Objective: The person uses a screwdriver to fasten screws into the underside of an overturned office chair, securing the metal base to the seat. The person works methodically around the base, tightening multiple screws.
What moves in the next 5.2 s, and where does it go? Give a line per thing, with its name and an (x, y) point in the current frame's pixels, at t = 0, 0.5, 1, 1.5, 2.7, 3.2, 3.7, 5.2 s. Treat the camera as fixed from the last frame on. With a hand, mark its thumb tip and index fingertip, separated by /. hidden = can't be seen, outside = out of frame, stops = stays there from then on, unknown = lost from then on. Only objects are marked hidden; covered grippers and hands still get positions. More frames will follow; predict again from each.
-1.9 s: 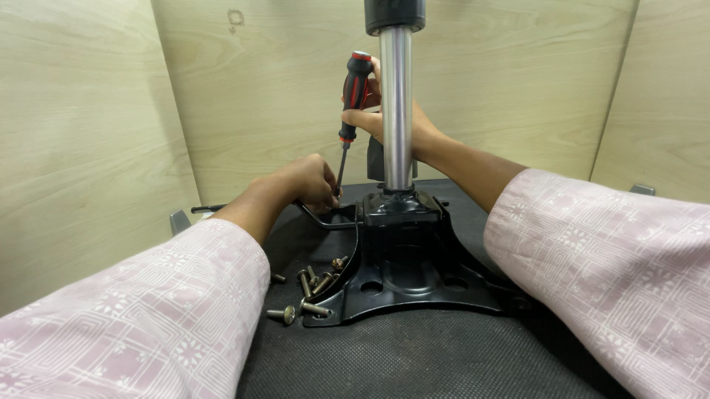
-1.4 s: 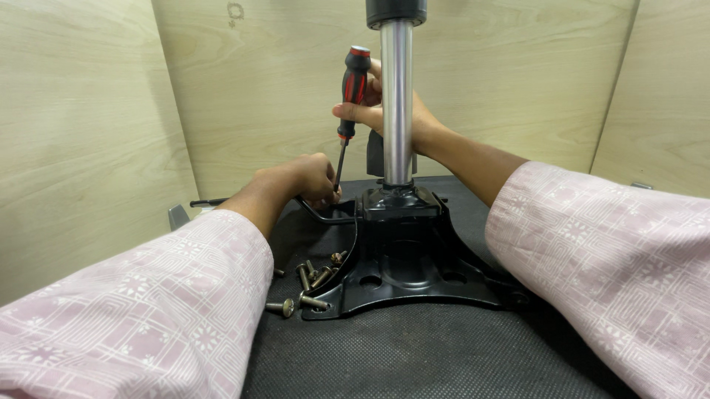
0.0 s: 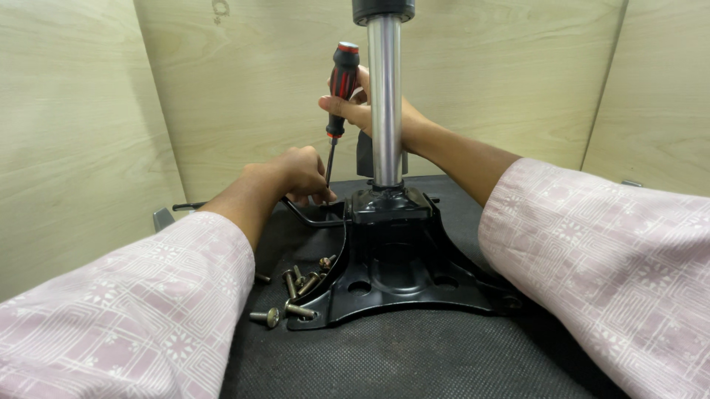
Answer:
left hand: (331, 200)/(318, 198) (331, 197)/(336, 192) (326, 202)/(326, 196) (331, 205)/(325, 197) (327, 193)/(331, 188) (322, 199)/(324, 195) (332, 203)/(326, 199) (334, 169)/(330, 158)
right hand: (322, 102)/(338, 88) (326, 104)/(346, 105) (334, 112)/(341, 104) (319, 106)/(339, 83) (326, 111)/(347, 100) (331, 107)/(350, 107) (329, 106)/(348, 95) (329, 106)/(348, 66)

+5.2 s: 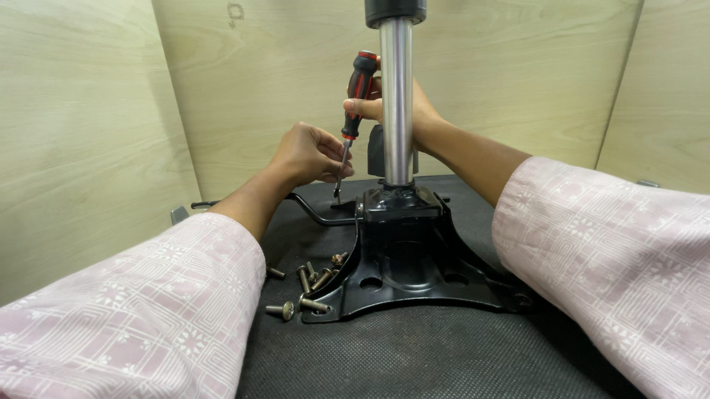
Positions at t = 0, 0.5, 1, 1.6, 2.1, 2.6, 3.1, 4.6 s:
left hand: (350, 170)/(346, 159) (353, 163)/(344, 153) (352, 160)/(348, 156) (354, 165)/(356, 160) (348, 157)/(350, 154) (354, 165)/(345, 161) (337, 198)/(341, 192) (345, 197)/(333, 185)
right hand: (346, 108)/(364, 68) (344, 99)/(350, 84) (345, 99)/(353, 90) (359, 99)/(368, 50) (355, 97)/(368, 46) (344, 103)/(362, 95) (356, 100)/(362, 90) (353, 106)/(365, 76)

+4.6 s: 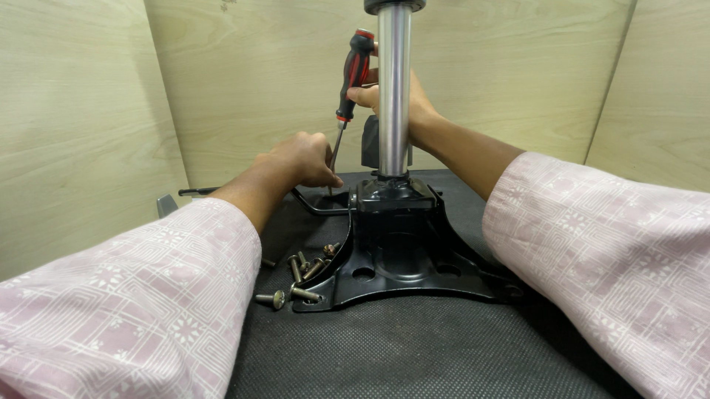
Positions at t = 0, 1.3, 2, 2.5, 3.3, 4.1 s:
left hand: (336, 187)/(324, 175) (327, 185)/(326, 183) (328, 192)/(327, 188) (332, 193)/(322, 189) (334, 193)/(335, 171) (335, 195)/(327, 186)
right hand: (347, 94)/(360, 64) (340, 97)/(351, 61) (345, 93)/(352, 77) (349, 82)/(359, 71) (351, 95)/(360, 80) (334, 85)/(366, 62)

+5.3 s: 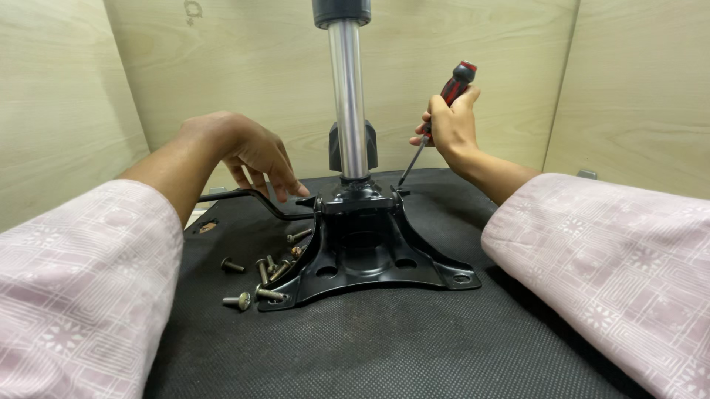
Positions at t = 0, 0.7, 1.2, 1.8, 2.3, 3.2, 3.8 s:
red and black screwdriver: (438, 114) (427, 114) (415, 146) (468, 145) (456, 141) (443, 125) (399, 122)
left hand: (302, 196)/(287, 192) (368, 92)/(374, 92) (442, 91)/(446, 89) (404, 188)/(404, 190) (400, 191)/(403, 186) (390, 190)/(391, 187) (407, 174)/(402, 163)
right hand: (433, 103)/(451, 93) (421, 99)/(435, 83) (406, 98)/(428, 84) (463, 130)/(474, 136) (451, 127)/(468, 132) (433, 110)/(454, 100) (397, 119)/(405, 98)

